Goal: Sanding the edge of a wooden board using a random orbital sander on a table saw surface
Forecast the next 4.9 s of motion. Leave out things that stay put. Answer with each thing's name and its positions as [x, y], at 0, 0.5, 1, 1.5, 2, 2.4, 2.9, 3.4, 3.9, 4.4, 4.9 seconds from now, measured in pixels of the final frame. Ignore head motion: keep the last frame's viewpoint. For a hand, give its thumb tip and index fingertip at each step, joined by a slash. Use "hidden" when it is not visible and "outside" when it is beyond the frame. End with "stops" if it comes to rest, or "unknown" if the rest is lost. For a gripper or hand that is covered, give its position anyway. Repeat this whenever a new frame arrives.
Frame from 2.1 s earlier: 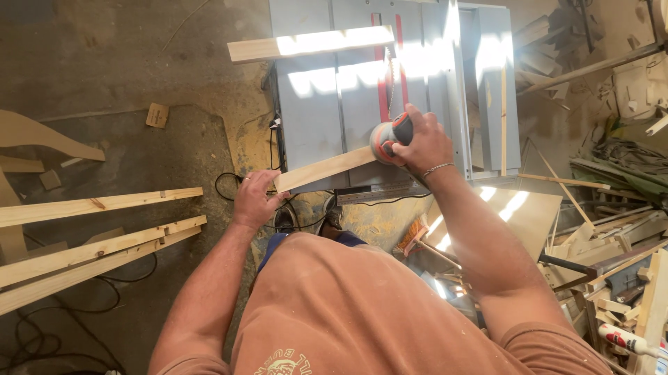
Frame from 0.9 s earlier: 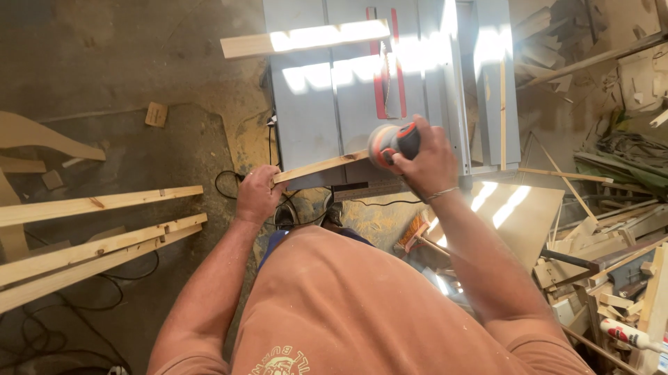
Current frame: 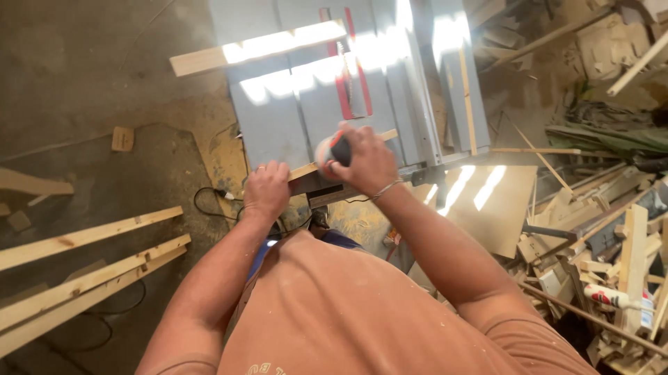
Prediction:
orange and gray orbital sander: [336, 153] [347, 147] [387, 134] [393, 129] [390, 130] [396, 130] [390, 126] [389, 118] [379, 117] [365, 118] [322, 139]
short pine board: [323, 164] [324, 163] [327, 161] [327, 160] [326, 159] [326, 158] [323, 155] [320, 152] [317, 150] [315, 150] [307, 158]
left hand: [286, 180]/[282, 179] [285, 180]/[281, 178] [298, 184]/[282, 178] [297, 182]/[280, 177] [297, 182]/[280, 178] [295, 182]/[279, 177] [294, 180]/[278, 176] [290, 178]/[275, 173] stops
right hand: [333, 166]/[342, 127] [348, 159]/[355, 122] [388, 139]/[404, 102] [394, 134]/[411, 96] [391, 135]/[408, 97] [396, 136]/[413, 98] [389, 132]/[406, 94] [390, 123]/[404, 84] [380, 122]/[391, 82] [366, 124]/[375, 81] [325, 150]/[324, 107]

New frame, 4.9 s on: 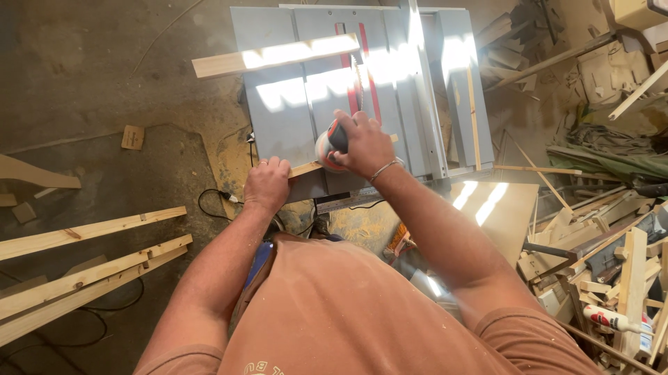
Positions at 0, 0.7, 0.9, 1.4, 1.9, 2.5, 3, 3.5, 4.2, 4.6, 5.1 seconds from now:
orange and gray orbital sander: [334, 146] [358, 147] [357, 148] [322, 159] [339, 161] [345, 161] [325, 167] stops
short pine board: [316, 165] [327, 165] [326, 165] [302, 174] [316, 173] [321, 172] [304, 176] stops
right hand: [336, 157]/[338, 116] [361, 158]/[367, 117] [361, 159]/[366, 117] [324, 173]/[323, 132] [343, 173]/[345, 133] [341, 170]/[353, 135] [321, 181]/[330, 142] [321, 181]/[326, 142] stops

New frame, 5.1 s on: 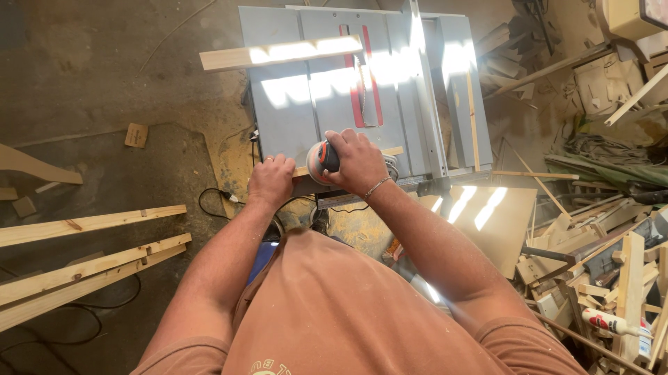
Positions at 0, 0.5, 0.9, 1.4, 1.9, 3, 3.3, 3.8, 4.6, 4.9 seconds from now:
orange and gray orbital sander: [325, 160] [340, 157] [380, 149] [399, 146] [340, 155] [370, 154] [363, 159] [396, 156] [401, 167] [389, 147]
short pine board: [303, 171] [317, 168] [330, 167] [333, 168] [318, 172] [336, 167] [318, 152] [307, 137] [321, 164] [322, 161]
left hand: [286, 177]/[288, 173] [288, 178]/[288, 174] [299, 181]/[288, 174] [297, 181]/[289, 179] [292, 179]/[291, 178] [307, 182]/[294, 172] [287, 151]/[286, 147] [331, 137]/[311, 137] [324, 172]/[338, 163] [309, 176]/[293, 165]
right hand: [325, 174]/[328, 135] [345, 170]/[349, 133] [382, 159]/[392, 126] [400, 150]/[415, 120] [340, 167]/[346, 131] [372, 164]/[385, 127] [363, 171]/[372, 133] [396, 166]/[414, 131] [401, 175]/[420, 140] [389, 158]/[404, 122]

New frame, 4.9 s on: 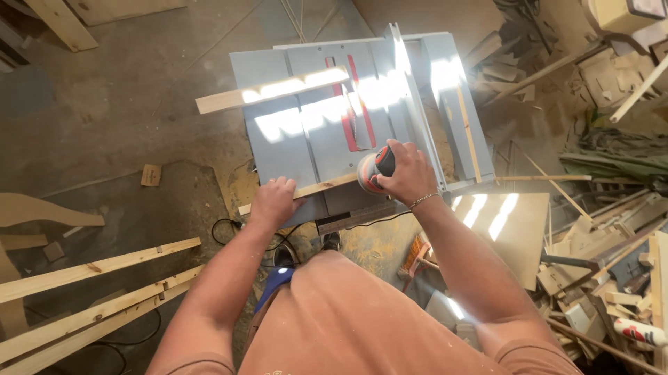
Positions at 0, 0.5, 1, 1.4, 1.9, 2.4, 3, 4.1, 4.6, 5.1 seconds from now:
orange and gray orbital sander: [378, 169] [346, 171] [330, 172] [349, 167] [371, 161] [379, 160] [338, 169] [370, 170] [380, 169] [381, 168]
right hand: [379, 180]/[389, 143] [345, 182]/[351, 144] [331, 182]/[335, 147] [352, 175]/[356, 141] [373, 169]/[382, 136] [380, 167]/[392, 134] [340, 181]/[344, 146] [372, 179]/[382, 146] [382, 176]/[394, 143] [382, 175]/[394, 141]

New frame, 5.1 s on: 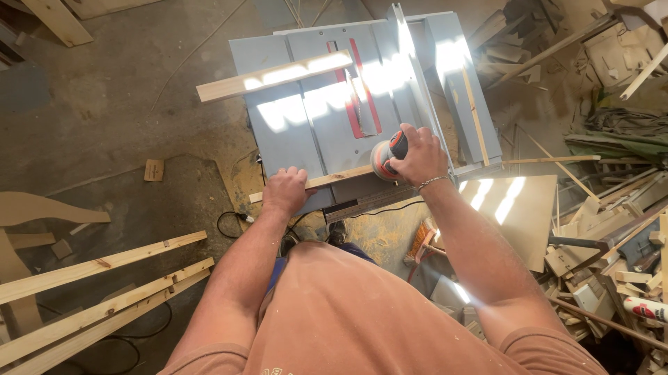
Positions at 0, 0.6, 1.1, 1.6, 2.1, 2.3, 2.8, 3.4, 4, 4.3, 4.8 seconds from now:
orange and gray orbital sander: [391, 155] [400, 154] [391, 151] [346, 165] [361, 161] [377, 158] [397, 153] [396, 152] [366, 155] [347, 159] [358, 165]
right hand: [393, 163]/[404, 128] [401, 160]/[412, 127] [392, 158]/[401, 124] [349, 175]/[350, 138] [363, 171]/[368, 135] [380, 167]/[386, 131] [399, 160]/[409, 126] [398, 158]/[409, 124] [368, 165]/[374, 128] [349, 170]/[351, 132] [362, 178]/[365, 140]

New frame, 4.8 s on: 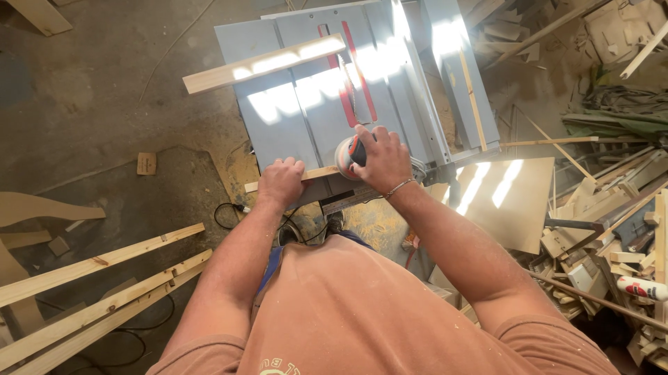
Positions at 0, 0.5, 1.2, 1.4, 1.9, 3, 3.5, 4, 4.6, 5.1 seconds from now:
orange and gray orbital sander: [353, 155] [393, 147] [341, 159] [363, 154] [421, 138] [340, 159] [320, 164] [362, 143] [394, 127] [387, 125]
short pine board: [323, 172] [326, 169] [314, 172] [326, 171] [340, 169] [320, 168] [303, 174] [329, 163] [330, 159] [325, 158]
left hand: [310, 183]/[296, 174] [314, 183]/[298, 173] [313, 181]/[297, 173] [313, 181]/[297, 174] [314, 177]/[299, 174] [300, 192]/[281, 169] [299, 194]/[284, 169] [299, 190]/[283, 172] stops
right hand: [357, 168]/[359, 129] [396, 155]/[408, 119] [336, 173]/[344, 138] [360, 167]/[370, 132] [423, 142]/[442, 111] [341, 172]/[344, 135] [320, 179]/[320, 142] [364, 153]/[370, 117] [397, 129]/[407, 99] [390, 126]/[398, 98]

